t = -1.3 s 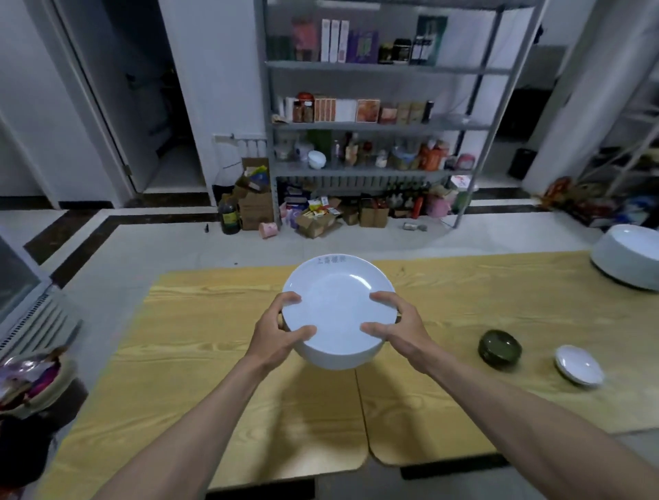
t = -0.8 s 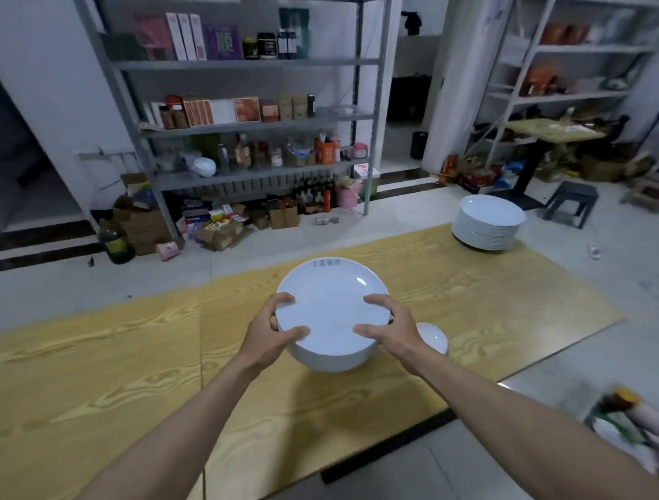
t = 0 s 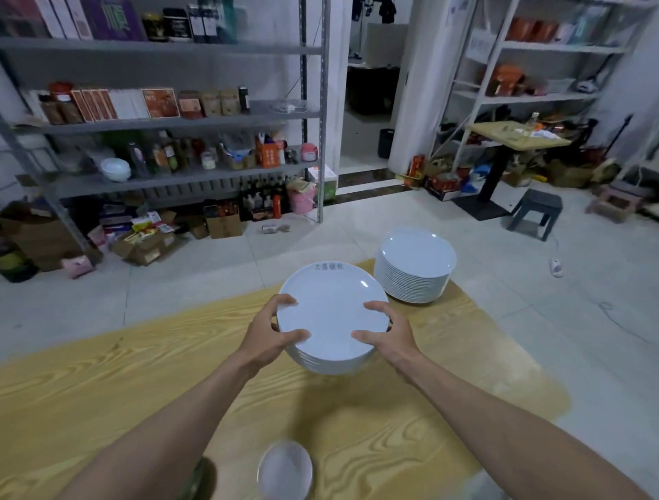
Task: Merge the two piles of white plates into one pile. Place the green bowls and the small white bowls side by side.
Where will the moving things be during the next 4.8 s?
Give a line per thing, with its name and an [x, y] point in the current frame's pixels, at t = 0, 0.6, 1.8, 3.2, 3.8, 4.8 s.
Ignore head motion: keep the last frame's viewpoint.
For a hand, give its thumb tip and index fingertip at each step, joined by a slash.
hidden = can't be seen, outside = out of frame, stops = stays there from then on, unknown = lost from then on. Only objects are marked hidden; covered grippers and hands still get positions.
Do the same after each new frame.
shorter stack of white plates: [333, 315] [350, 293] [346, 287] stops
small green bowls: [198, 479] [198, 479] [198, 479] [198, 479] [198, 479] [179, 478]
left hand: [308, 332]/[298, 304] [341, 306]/[327, 286] [337, 299]/[325, 284] [307, 342]/[287, 312] [283, 426]/[262, 382] [180, 497]/[172, 483]
right hand: [352, 334]/[363, 305] [371, 303]/[372, 286] [361, 296]/[363, 280] [338, 343]/[343, 306] [314, 433]/[321, 375] [301, 480]/[299, 464]

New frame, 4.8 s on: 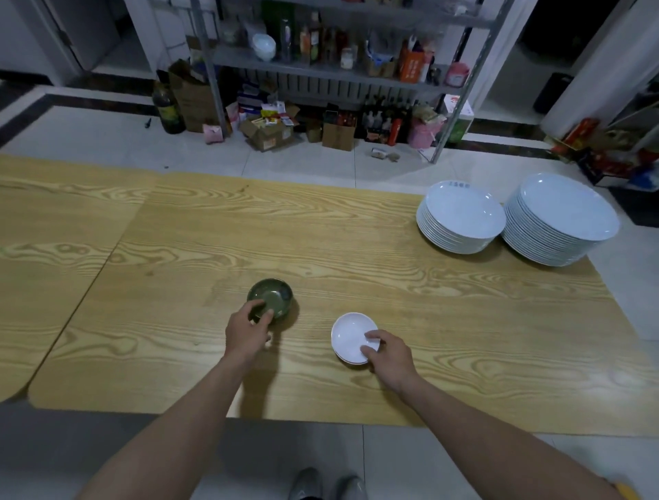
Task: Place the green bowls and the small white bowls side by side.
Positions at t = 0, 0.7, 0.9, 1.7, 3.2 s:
small green bowls: [271, 299] [276, 297] [281, 294] [334, 218] [343, 212]
small white bowls: [354, 337] [359, 330] [367, 317] [397, 223] [387, 217]
left hand: [270, 310]/[265, 299] [274, 311]/[267, 292] [278, 307]/[273, 288] [335, 224]/[332, 207] [342, 214]/[341, 202]
right hand: [364, 349]/[365, 338] [377, 341]/[374, 326] [384, 328]/[382, 314] [408, 234]/[409, 225] [395, 222]/[397, 220]

